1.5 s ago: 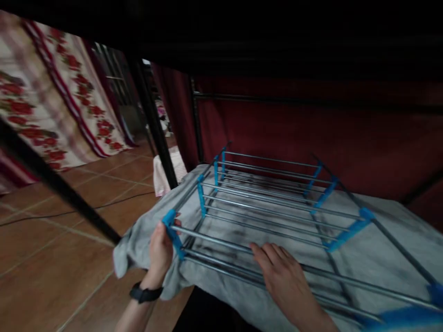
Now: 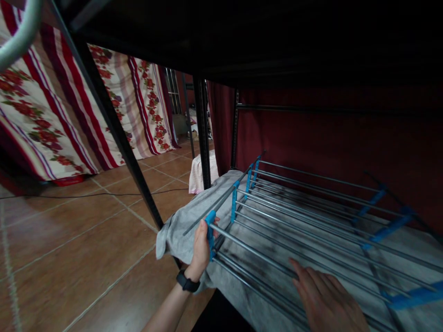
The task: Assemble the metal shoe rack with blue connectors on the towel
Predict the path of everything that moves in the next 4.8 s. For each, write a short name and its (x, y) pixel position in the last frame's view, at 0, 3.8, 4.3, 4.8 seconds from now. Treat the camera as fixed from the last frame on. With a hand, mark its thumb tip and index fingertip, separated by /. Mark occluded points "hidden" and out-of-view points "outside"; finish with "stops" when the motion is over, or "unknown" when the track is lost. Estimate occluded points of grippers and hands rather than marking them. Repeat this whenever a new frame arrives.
metal shoe rack with blue connectors: (298, 235) (312, 231) stops
silver metal rod: hidden outside outside (286, 302)
right hand: (302, 286)/(292, 267) outside outside outside/(272, 311)

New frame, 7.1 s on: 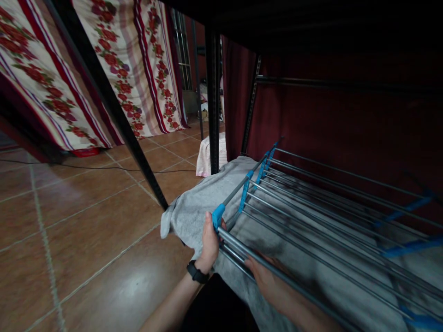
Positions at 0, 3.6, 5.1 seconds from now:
metal shoe rack with blue connectors: (308, 235) (320, 230) (305, 219)
silver metal rod: (273, 281) (309, 298) hidden
right hand: (247, 261)/(239, 261) (324, 324)/(317, 295) outside

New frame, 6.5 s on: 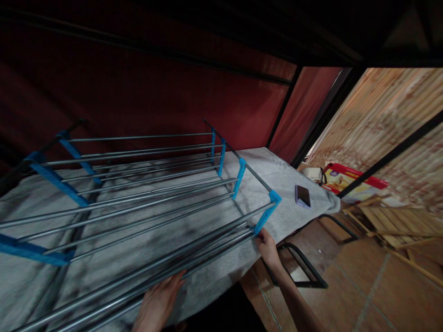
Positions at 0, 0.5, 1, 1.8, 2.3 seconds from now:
silver metal rod: (180, 269) (179, 274) (166, 288) (177, 275) (178, 277)
left hand: (177, 282)/(185, 272) (177, 282)/(187, 273) (177, 291)/(185, 283) (176, 285)/(186, 274) (175, 287)/(184, 275)

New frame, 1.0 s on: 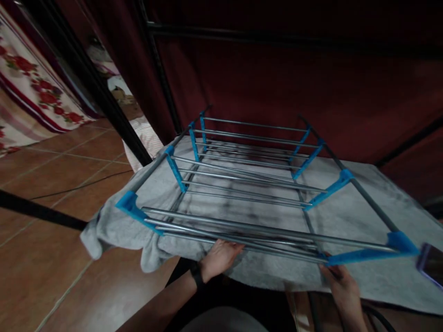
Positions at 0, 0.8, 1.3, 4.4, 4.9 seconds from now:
metal shoe rack with blue connectors: (238, 178) (237, 180) (238, 179) (236, 181) (244, 186)

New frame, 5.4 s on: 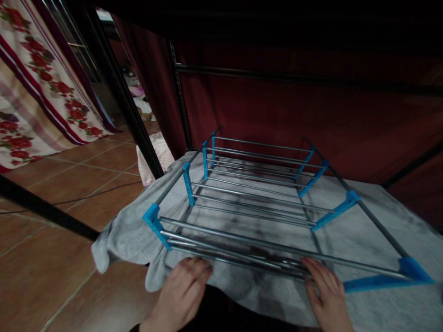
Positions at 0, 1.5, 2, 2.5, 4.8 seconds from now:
silver metal rod: hidden (267, 202) (274, 187) (281, 171) (265, 182)
left hand: (195, 276)/(209, 270) (166, 184)/(163, 182) (170, 192)/(168, 194) (159, 190)/(159, 190) unknown
right hand: (308, 283)/(303, 265) (270, 192)/(275, 199) unknown

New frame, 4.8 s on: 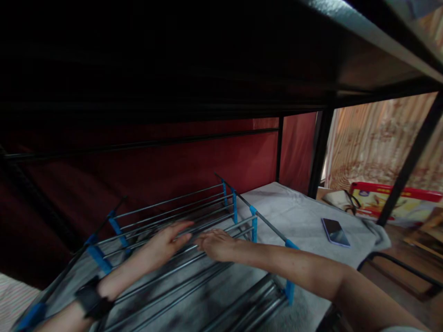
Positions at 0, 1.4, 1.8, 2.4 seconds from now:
metal shoe rack with blue connectors: (183, 267) hidden hidden (189, 258)
silver metal rod: (190, 246) (184, 253) (183, 258) (182, 266)

